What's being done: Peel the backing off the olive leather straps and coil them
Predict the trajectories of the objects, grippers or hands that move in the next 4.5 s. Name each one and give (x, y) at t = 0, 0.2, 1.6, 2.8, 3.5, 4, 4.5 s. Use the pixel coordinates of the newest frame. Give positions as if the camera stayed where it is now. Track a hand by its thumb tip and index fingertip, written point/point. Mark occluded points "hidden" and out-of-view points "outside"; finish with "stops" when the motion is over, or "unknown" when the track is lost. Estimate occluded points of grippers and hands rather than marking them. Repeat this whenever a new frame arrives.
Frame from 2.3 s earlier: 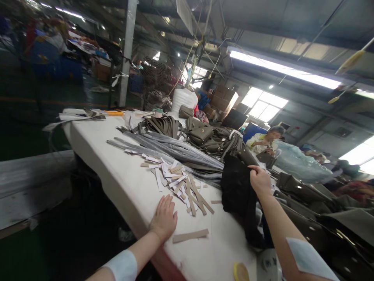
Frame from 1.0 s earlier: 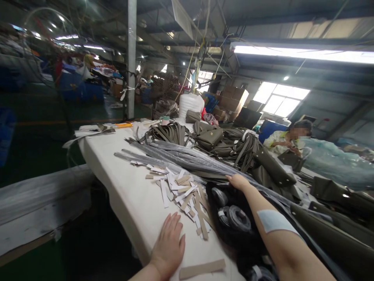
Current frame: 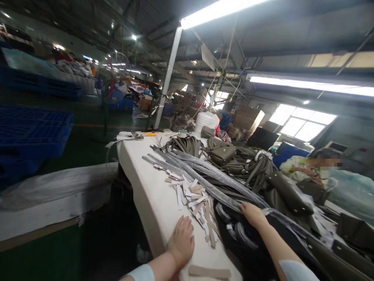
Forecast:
olive strap in translucent wrap: (217, 193) (224, 199) (192, 251) outside hidden hidden hidden
left hand: (192, 238)/(194, 229) (193, 238)/(194, 227) (146, 240)/(154, 257) outside unknown
right hand: (240, 205)/(242, 210) (242, 221)/(242, 217) (187, 259)/(183, 260) outside unknown

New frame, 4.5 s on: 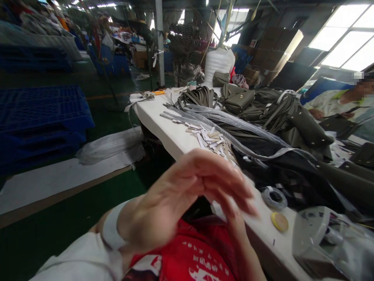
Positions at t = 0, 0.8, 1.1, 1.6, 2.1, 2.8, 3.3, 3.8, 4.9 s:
olive strap in translucent wrap: hidden (214, 211) (211, 211) (215, 189) (194, 192) (200, 189) (212, 190) (202, 184) (204, 192)
left hand: (219, 185)/(233, 177) (207, 214)/(208, 208) (210, 215)/(205, 228) (210, 189)/(208, 198) (196, 172)/(207, 177) (199, 174)/(209, 197) (209, 183)/(201, 202) unknown
right hand: (223, 204)/(225, 217) (222, 204)/(225, 220) (216, 203)/(218, 214) (219, 185)/(217, 206) (184, 212)/(180, 217) (191, 205)/(188, 207) (214, 196)/(214, 180) (206, 204)/(200, 215) (217, 190)/(215, 197)

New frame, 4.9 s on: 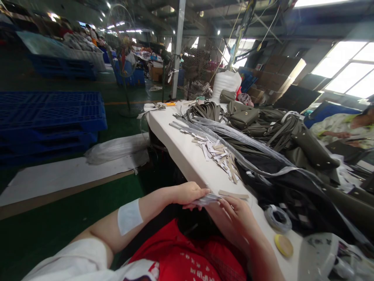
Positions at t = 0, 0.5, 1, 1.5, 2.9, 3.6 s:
olive strap in translucent wrap: (207, 200) (212, 196) (207, 202) (199, 237) (194, 246) (205, 239)
left hand: (211, 189)/(200, 209) (207, 175)/(215, 192) (211, 187)/(213, 191) (210, 220)/(212, 228) (205, 224)/(204, 233) (212, 232)/(210, 242)
right hand: (220, 200)/(218, 207) (216, 195)/(210, 196) (209, 207)/(207, 208) (204, 229)/(203, 238) (204, 243)/(202, 248) (209, 239)/(206, 241)

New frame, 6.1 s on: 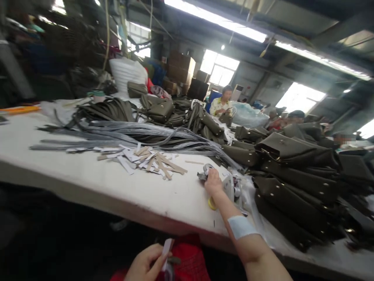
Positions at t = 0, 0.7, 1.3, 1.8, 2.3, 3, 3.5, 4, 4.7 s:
olive strap in translucent wrap: hidden outside outside outside (154, 278) (165, 270) (170, 276) (170, 250) (169, 248)
small white paper strip: hidden (162, 257) (165, 261) (161, 272) (163, 262) (168, 263) (175, 268) (178, 248) (177, 245)
piece of clear tape: hidden hidden hidden hidden hidden (253, 217) (247, 222) (232, 224) (180, 252)
right hand: (210, 179)/(208, 171) (184, 213)/(182, 210) (167, 251)/(168, 269) (171, 265)/(167, 267) (174, 265)/(163, 263) (252, 220)/(251, 217) (248, 224)/(246, 225) (231, 229)/(231, 228) (179, 253)/(184, 266)

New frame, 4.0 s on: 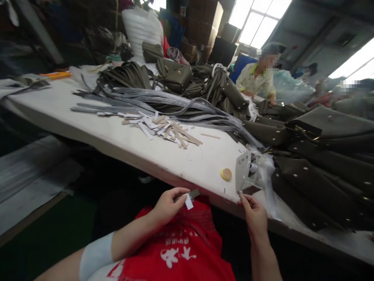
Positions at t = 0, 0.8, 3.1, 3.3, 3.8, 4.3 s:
olive strap in translucent wrap: (182, 201) (181, 200) (195, 194) (195, 195) (187, 190) (188, 178)
piece of clear tape: (241, 194) (191, 204) hidden hidden hidden hidden
left hand: (190, 197)/(190, 194) (187, 194)/(189, 190) (175, 170)/(176, 164) (175, 155)/(173, 149) stops
right hand: (240, 197)/(239, 197) (190, 205)/(194, 215) (202, 187)/(196, 190) (200, 169)/(198, 165) (188, 174)/(185, 169) (183, 189)/(184, 186)

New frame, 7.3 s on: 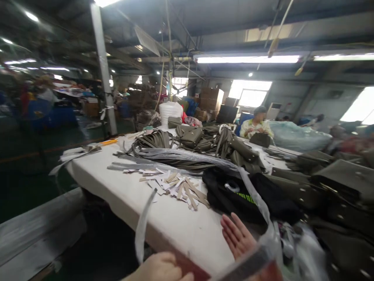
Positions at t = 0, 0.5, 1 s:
olive strap in translucent wrap: (263, 246) (276, 271) (151, 260)
right hand: (247, 232)/(233, 218) (290, 239)/(271, 232) outside

